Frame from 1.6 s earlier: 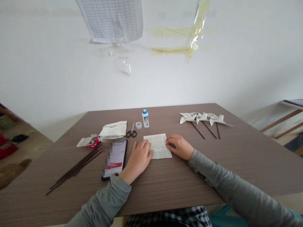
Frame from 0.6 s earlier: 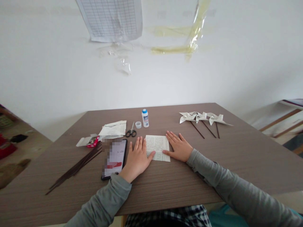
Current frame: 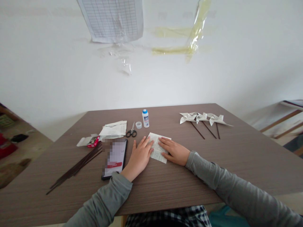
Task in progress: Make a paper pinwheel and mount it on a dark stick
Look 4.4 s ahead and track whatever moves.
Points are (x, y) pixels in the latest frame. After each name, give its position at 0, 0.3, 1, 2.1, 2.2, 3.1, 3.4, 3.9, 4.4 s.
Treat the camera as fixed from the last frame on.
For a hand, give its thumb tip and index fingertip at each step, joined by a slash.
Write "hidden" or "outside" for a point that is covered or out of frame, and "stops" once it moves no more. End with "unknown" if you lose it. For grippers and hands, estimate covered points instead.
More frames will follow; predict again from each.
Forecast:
printed paper square: (158, 148) (157, 148) (158, 148) (158, 147) (158, 148) (157, 142) stops
left hand: (150, 148)/(153, 142) (151, 150)/(154, 141) (155, 154)/(150, 140) (154, 161)/(154, 145) (154, 158)/(154, 145) (146, 146)/(150, 137) (145, 147)/(151, 137) (145, 147)/(153, 145) (146, 147)/(153, 145)
right hand: (161, 154)/(154, 144) (161, 152)/(154, 144) (162, 154)/(162, 136) (165, 155)/(160, 148) (165, 154)/(160, 148) (168, 143)/(161, 135) (167, 142)/(159, 138) (166, 144)/(160, 142) (164, 143)/(160, 142)

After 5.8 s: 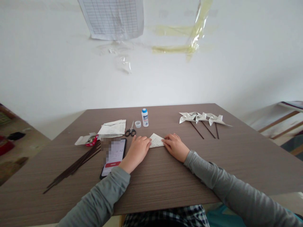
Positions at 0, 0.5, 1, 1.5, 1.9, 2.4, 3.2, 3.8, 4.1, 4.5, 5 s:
left hand: (148, 143)/(151, 145) (149, 145)/(155, 141) (153, 145)/(157, 139) (154, 146)/(157, 138) (154, 147)/(156, 138) (154, 147)/(156, 138) (154, 147)/(157, 138) (156, 147)/(157, 138) (152, 147)/(155, 136) (143, 148)/(149, 139) (139, 149)/(146, 139)
right hand: (163, 143)/(160, 142) (163, 144)/(160, 143) (163, 144)/(160, 143) (158, 145)/(161, 142) (161, 145)/(161, 139) (169, 146)/(165, 137) (166, 142)/(161, 139) stops

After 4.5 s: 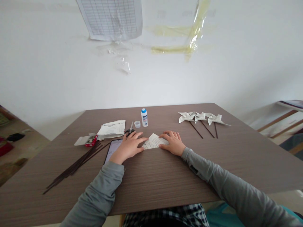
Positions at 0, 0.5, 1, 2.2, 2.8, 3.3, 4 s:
left hand: (142, 148)/(148, 139) (138, 149)/(145, 139) (138, 145)/(142, 136) (152, 146)/(154, 138) stops
right hand: (160, 145)/(158, 138) (160, 145)/(158, 138) (161, 146)/(159, 138) (165, 146)/(159, 140) (172, 145)/(161, 139) (172, 145)/(161, 139) (158, 147)/(161, 141)

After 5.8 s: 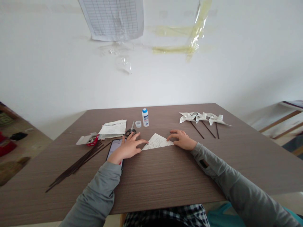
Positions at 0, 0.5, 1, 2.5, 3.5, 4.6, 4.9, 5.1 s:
left hand: (137, 150)/(147, 143) (150, 146)/(150, 140) (153, 146)/(149, 138) (141, 149)/(147, 142) (143, 148)/(148, 143) (145, 149)/(147, 142) unknown
right hand: (174, 143)/(166, 141) (160, 145)/(163, 141) (158, 145)/(163, 140) (173, 144)/(166, 141) (168, 143)/(164, 138) (169, 142)/(165, 139) stops

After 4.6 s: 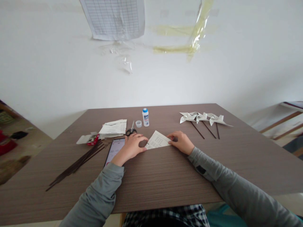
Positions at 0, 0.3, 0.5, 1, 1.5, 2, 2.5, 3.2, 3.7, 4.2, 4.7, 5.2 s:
printed paper square: (157, 141) (157, 141) (158, 141) (158, 141) (158, 141) (158, 141) (159, 142) (159, 150) (160, 149) (158, 145) stops

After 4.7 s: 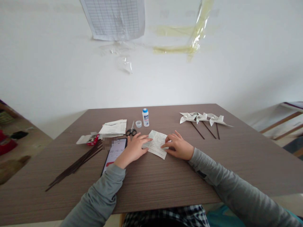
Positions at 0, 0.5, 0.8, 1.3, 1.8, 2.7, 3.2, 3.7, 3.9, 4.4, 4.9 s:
left hand: (146, 148)/(152, 141) (147, 150)/(152, 144) (148, 152)/(152, 143) (151, 158)/(153, 144) (151, 155)/(153, 144) (151, 150)/(152, 145) (146, 143)/(150, 142) stops
right hand: (164, 151)/(160, 149) (164, 150)/(161, 148) (165, 152)/(161, 148) (164, 155)/(160, 145) (164, 153)/(161, 147) (165, 143)/(164, 146) (167, 143)/(163, 139) (167, 143)/(161, 141) (166, 143)/(160, 141) (166, 142)/(160, 141) (165, 140)/(161, 140)

